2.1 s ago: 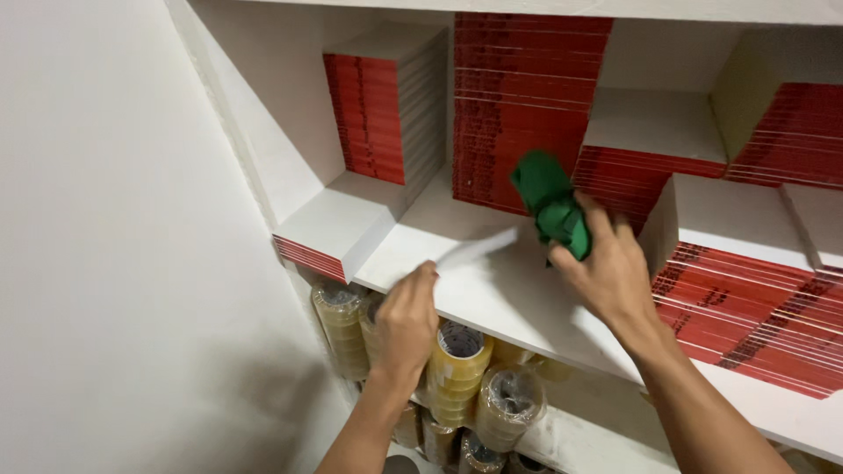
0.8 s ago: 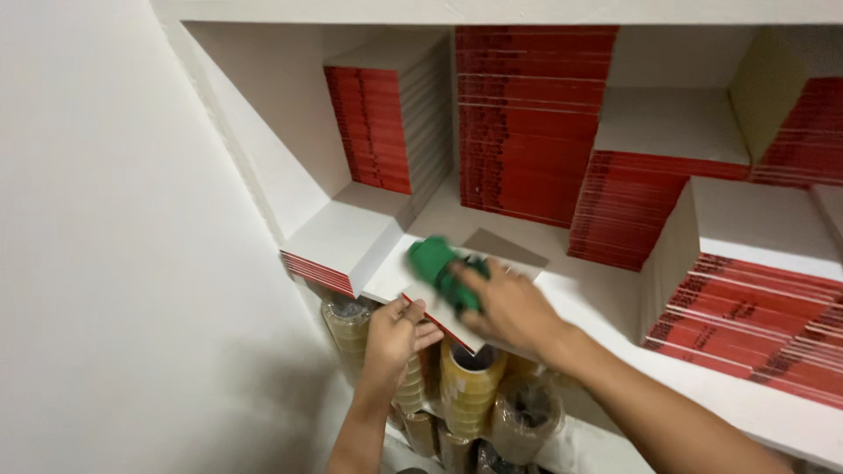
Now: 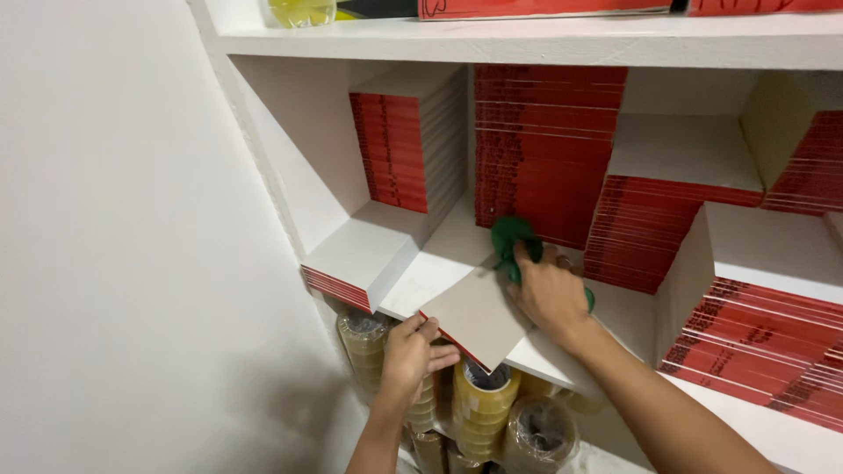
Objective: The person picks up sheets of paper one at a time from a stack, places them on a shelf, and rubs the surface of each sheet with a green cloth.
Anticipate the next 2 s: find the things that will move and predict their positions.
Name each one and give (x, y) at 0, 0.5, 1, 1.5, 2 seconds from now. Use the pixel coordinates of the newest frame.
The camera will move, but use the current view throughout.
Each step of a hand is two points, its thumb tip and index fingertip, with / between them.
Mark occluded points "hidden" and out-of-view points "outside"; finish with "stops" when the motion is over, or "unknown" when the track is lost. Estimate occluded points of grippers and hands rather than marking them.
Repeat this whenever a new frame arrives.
rolled green cloth: (524, 255) (475, 272) (540, 251) (534, 251) (531, 249)
thin white paper pad with red spine: (479, 316) (481, 322) (476, 294) (360, 257) (358, 248)
left hand: (436, 327)/(436, 321) (438, 327)/(421, 322) (436, 310)/(434, 289) (348, 295)/(356, 283) (373, 299)/(357, 273)
right hand: (511, 291)/(520, 252) (483, 312)/(476, 267) (534, 292)/(549, 248) (532, 301)/(540, 251) (531, 296)/(538, 249)

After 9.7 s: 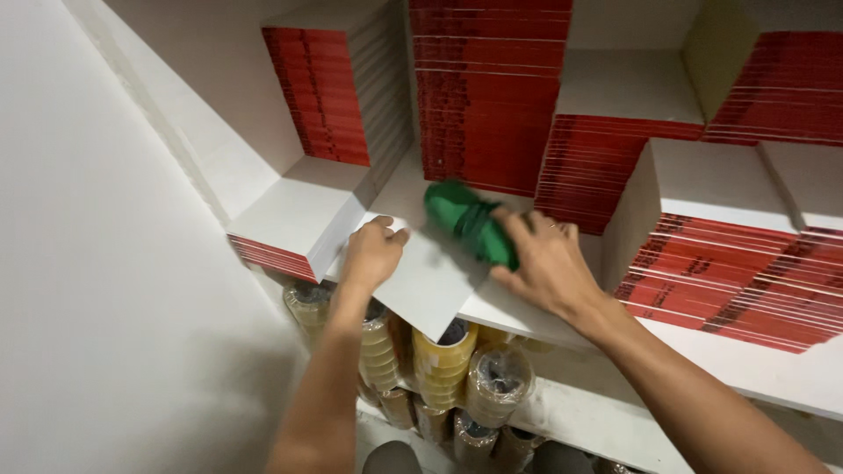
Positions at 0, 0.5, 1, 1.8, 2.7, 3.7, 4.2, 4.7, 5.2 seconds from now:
rolled green cloth: (474, 225) (428, 283) (440, 280) (499, 216) (527, 195) (427, 268) (480, 244) (488, 214) (418, 248)
thin white paper pad with red spine: (421, 276) (441, 269) (443, 267) (432, 272) (437, 245) (446, 266) (434, 268) (436, 268) (440, 272)
left hand: (402, 240)/(389, 231) (391, 310)/(366, 297) (390, 306)/(368, 291) (402, 331)/(398, 301) (402, 267)/(403, 278) (393, 285)/(378, 269) (393, 285)/(383, 271) (390, 284)/(384, 271) (392, 288)/(395, 265)
right hand: (494, 277)/(497, 219) (459, 333)/(430, 278) (467, 331)/(432, 274) (498, 273)/(498, 217) (528, 273)/(557, 196) (456, 323)/(436, 269) (487, 289)/(461, 251) (490, 255)/(475, 228) (437, 298)/(408, 257)

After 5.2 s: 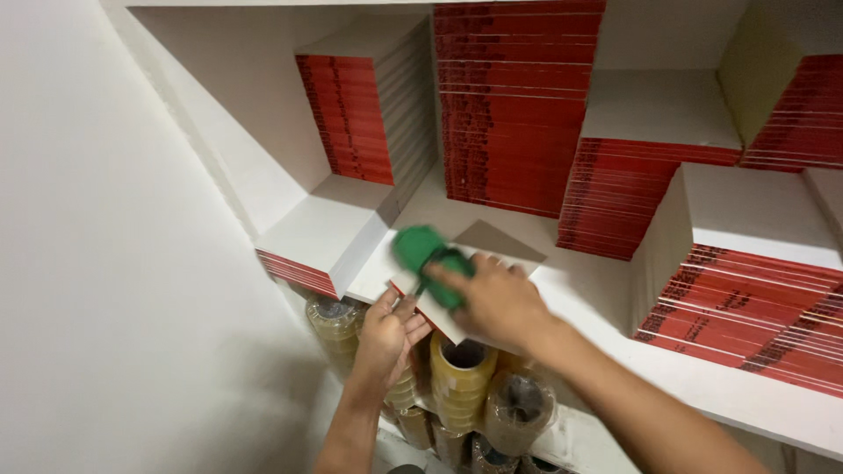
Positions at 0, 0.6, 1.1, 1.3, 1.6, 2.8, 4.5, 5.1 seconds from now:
rolled green cloth: (439, 266) (437, 269) (507, 221) (512, 214) (511, 219) (504, 224) (532, 249) (532, 249)
thin white paper pad with red spine: (461, 290) (459, 288) (461, 286) (455, 273) (390, 211) (311, 229) hidden hidden
left hand: (413, 304)/(416, 281) (409, 321)/(414, 286) (434, 302)/(426, 296) (423, 296)/(412, 273) (342, 255)/(341, 228) (329, 276)/(299, 256) unknown
right hand: (457, 317)/(429, 275) (458, 322)/(432, 276) (512, 266)/(507, 220) (520, 258)/(523, 210) (515, 262)/(522, 216) (508, 268)/(509, 223) outside outside

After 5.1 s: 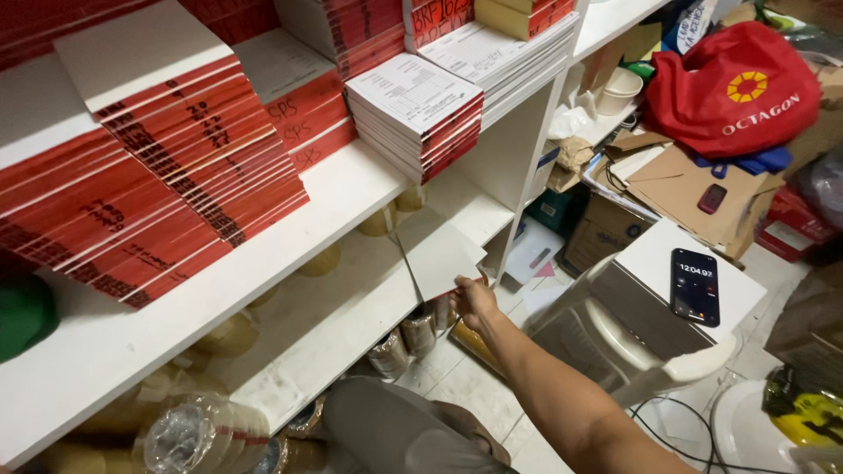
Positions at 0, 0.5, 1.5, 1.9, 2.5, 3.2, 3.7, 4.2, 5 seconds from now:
rolled green cloth: (16, 316) (16, 316) (16, 316) (16, 316) outside outside outside outside outside
thin white paper pad with red spine: (439, 257) (447, 276) outside outside outside outside outside outside outside
right hand: (454, 281)/(459, 286) (461, 280)/(460, 276) outside outside outside outside outside outside outside

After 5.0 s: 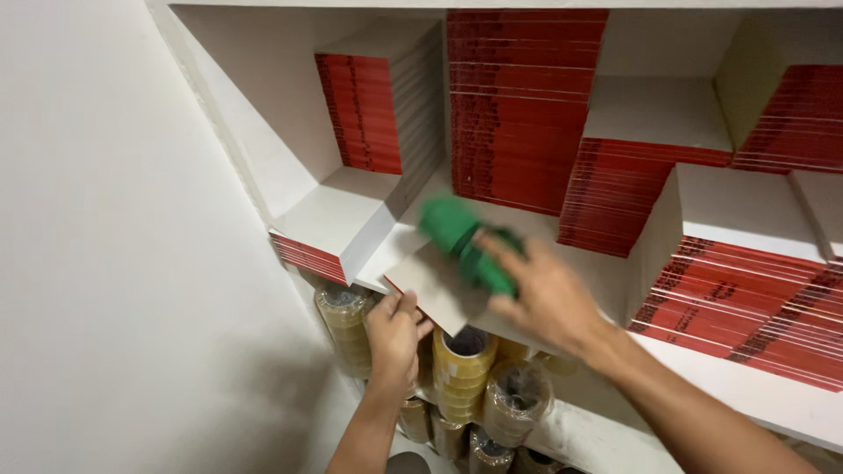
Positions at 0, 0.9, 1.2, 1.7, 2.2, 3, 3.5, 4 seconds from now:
rolled green cloth: (474, 246) (445, 254) (482, 263) (496, 225) (503, 216) (494, 223) stops
thin white paper pad with red spine: (441, 283) (449, 288) (445, 288) (450, 286) (390, 212) (325, 221) stops
left hand: (416, 298)/(418, 297) (421, 309)/(418, 302) (420, 311)/(420, 304) (424, 306)/(417, 301) (354, 250)/(347, 229) (338, 266)/(311, 239) (345, 260)/(293, 238) (348, 257)/(288, 241)
right hand: (490, 312)/(479, 246) (464, 308)/(448, 260) (486, 323)/(476, 270) (496, 265)/(495, 231) (511, 253)/(517, 211) (498, 264)/(505, 231) (494, 263)/(504, 236) (499, 266)/(500, 227)

